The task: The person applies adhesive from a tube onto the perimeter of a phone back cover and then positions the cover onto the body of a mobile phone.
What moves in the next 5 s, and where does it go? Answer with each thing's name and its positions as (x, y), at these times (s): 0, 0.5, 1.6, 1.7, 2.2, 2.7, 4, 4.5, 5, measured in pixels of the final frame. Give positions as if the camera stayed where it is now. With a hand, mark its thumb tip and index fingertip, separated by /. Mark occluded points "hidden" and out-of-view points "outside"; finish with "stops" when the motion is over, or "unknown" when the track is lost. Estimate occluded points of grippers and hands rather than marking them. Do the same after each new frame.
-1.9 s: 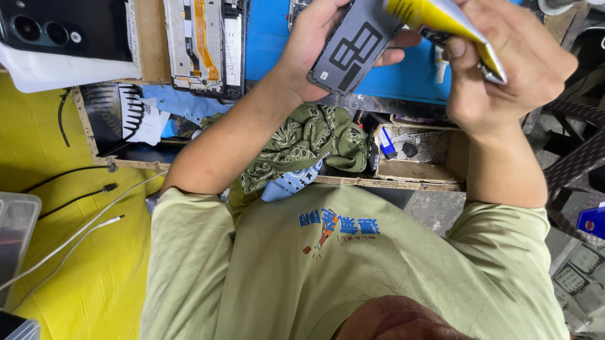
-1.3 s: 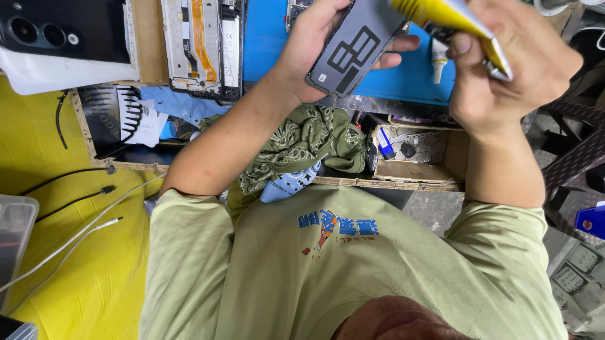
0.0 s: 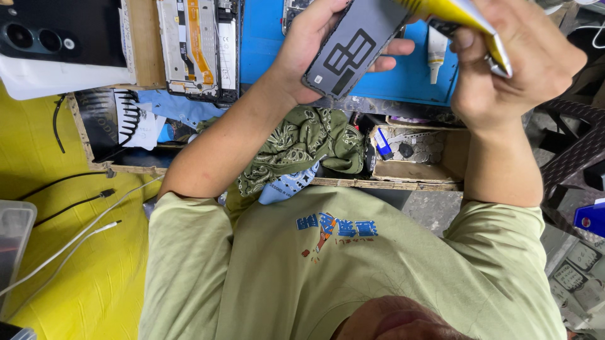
gray phone back cover: (359, 37) (358, 37) (361, 34) (362, 35) (361, 36) (363, 35) (363, 49) (379, 49) (380, 48)
yellow and silver adhesive tube: (459, 13) (445, 22) (474, 5) (476, 4) (476, 5) (476, 7) (449, 94) (436, 100) (435, 97)
left hand: outside/(395, 3) outside/(394, 3) outside outside outside outside (352, 99)/outside (359, 104)/(389, 4) (362, 107)/(389, 6)
right hand: (465, 31)/(471, 3) (472, 20)/outside (477, 13)/(468, 4) (479, 17)/(468, 2) (485, 14)/outside (483, 7)/outside (463, 112)/(481, 67) (447, 115)/(460, 82) (447, 113)/(459, 81)

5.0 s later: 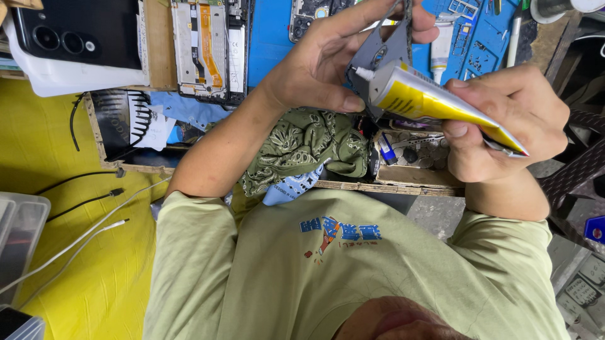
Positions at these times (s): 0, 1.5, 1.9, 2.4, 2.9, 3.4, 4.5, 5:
gray phone back cover: (381, 55) (382, 55) (379, 54) (381, 53) (378, 51) (374, 64) (382, 56) (375, 65)
yellow and silver adhesive tube: (435, 102) (435, 103) (435, 99) (438, 100) (440, 95) (445, 92) (440, 103) (445, 92)
right hand: (446, 117)/(458, 87) (449, 118)/(460, 87) (447, 115)/(457, 86) (451, 116)/(461, 88) (456, 114)/(465, 85) (456, 114)/(464, 83) (457, 113)/(467, 86) (463, 107)/(474, 74)

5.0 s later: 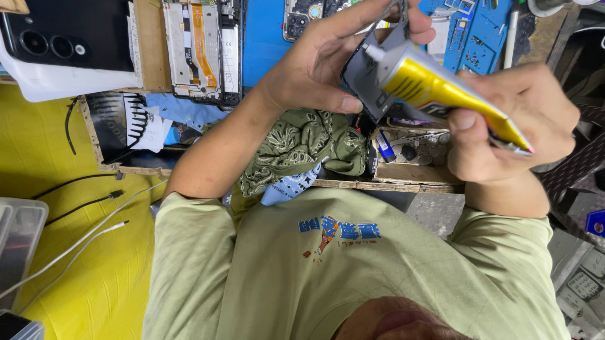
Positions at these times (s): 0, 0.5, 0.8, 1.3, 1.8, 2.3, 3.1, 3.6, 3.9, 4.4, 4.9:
gray phone back cover: (372, 63) (371, 61) (371, 61) (378, 61) (380, 62) (384, 62) (384, 61) (384, 60) (380, 59) (375, 12) (391, 26)
yellow and silver adhesive tube: (443, 90) (443, 81) (443, 82) (451, 78) (453, 78) (462, 69) (467, 62) (467, 60) (453, 67) (527, 19) (534, 12)
left hand: (358, 109)/(390, 10) (358, 103)/(395, 5) (357, 106)/(393, 7) (358, 107)/(388, 9) (358, 107)/(393, 8) (356, 108)/(387, 9) (357, 107)/(388, 3) (356, 107)/(390, 5) (357, 105)/outside (333, 51)/outside outside
right hand: (462, 105)/(473, 70) (459, 101)/(470, 62) (462, 101)/(473, 61) (467, 98)/(479, 59) (470, 94)/(486, 56) (471, 97)/(484, 59) (481, 88)/(490, 50) (480, 84)/(493, 51) (476, 88)/(487, 47) (564, 8)/outside (565, 2)/outside

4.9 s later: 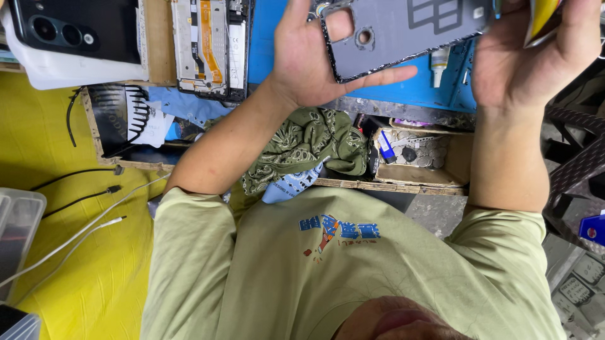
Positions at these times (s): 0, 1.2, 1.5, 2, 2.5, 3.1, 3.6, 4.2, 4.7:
gray phone back cover: (402, 26) (404, 26) (404, 25) (405, 25) (404, 25) (379, 20) (377, 19) (380, 20) (382, 20)
yellow and silver adhesive tube: (543, 17) (409, 73) (407, 77) (409, 71) (407, 72) (419, 74) (396, 83) (397, 81) (394, 90)
left hand: outside (341, 2)/(399, 2) (341, 2)/(399, 3) (344, 0)/(402, 4) (342, 0)/outside (337, 4)/(382, 9) outside/(384, 5) (340, 2)/(389, 6) (339, 2)/(389, 6)
right hand: (573, 8)/outside (422, 83)/(435, 61) (423, 86)/(434, 62) (424, 83)/(436, 59) (419, 83)/(434, 59) (432, 88)/(446, 57) (411, 90)/(424, 68) (414, 88)/(426, 72) (415, 93)/(422, 79)

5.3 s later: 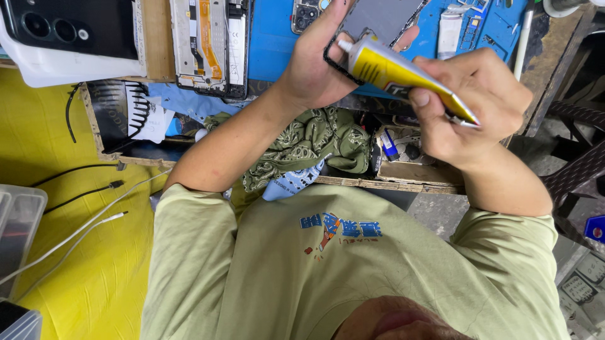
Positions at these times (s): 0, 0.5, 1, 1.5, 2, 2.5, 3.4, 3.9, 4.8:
gray phone back cover: (384, 13) (383, 13) (384, 13) (385, 13) (387, 15) (386, 16) (393, 19) (395, 18) (383, 29)
yellow and silver adhesive tube: (403, 76) (408, 69) (410, 66) (412, 66) (409, 69) (412, 68) (416, 71) (417, 73) (442, 45)
left hand: outside/(391, 0) outside outside outside (344, 1)/outside (343, 0)/outside (347, 0)/outside outside outside
right hand: (419, 87)/(429, 74) (423, 83)/(430, 67) (427, 83)/(433, 78) (428, 79)/(436, 74) (433, 84)/(436, 65) (434, 82)/(440, 63) (442, 77)/(442, 54) (438, 76)/(446, 64) (453, 64)/(458, 41)

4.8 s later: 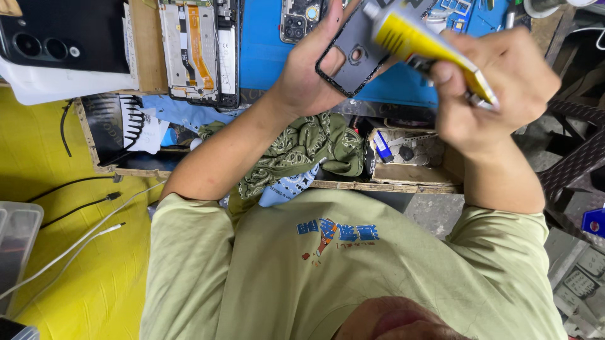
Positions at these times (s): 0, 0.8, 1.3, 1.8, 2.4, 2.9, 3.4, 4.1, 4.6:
yellow and silver adhesive tube: (427, 48) (430, 46) (443, 38) (444, 36) (441, 37) (442, 38) (463, 25) (466, 27) (460, 33)
left hand: outside outside (339, 7)/outside (338, 8)/outside (340, 10)/outside (342, 10)/(384, 0) (343, 12)/outside (345, 12)/outside (346, 12)/outside
right hand: (438, 66)/(443, 44) (440, 62)/(448, 37) (447, 61)/(456, 34) (446, 59)/(457, 34) (455, 49)/(468, 19) (455, 56)/(465, 23) (466, 48)/(477, 17) (472, 45)/(482, 13) (473, 48)/(482, 18)

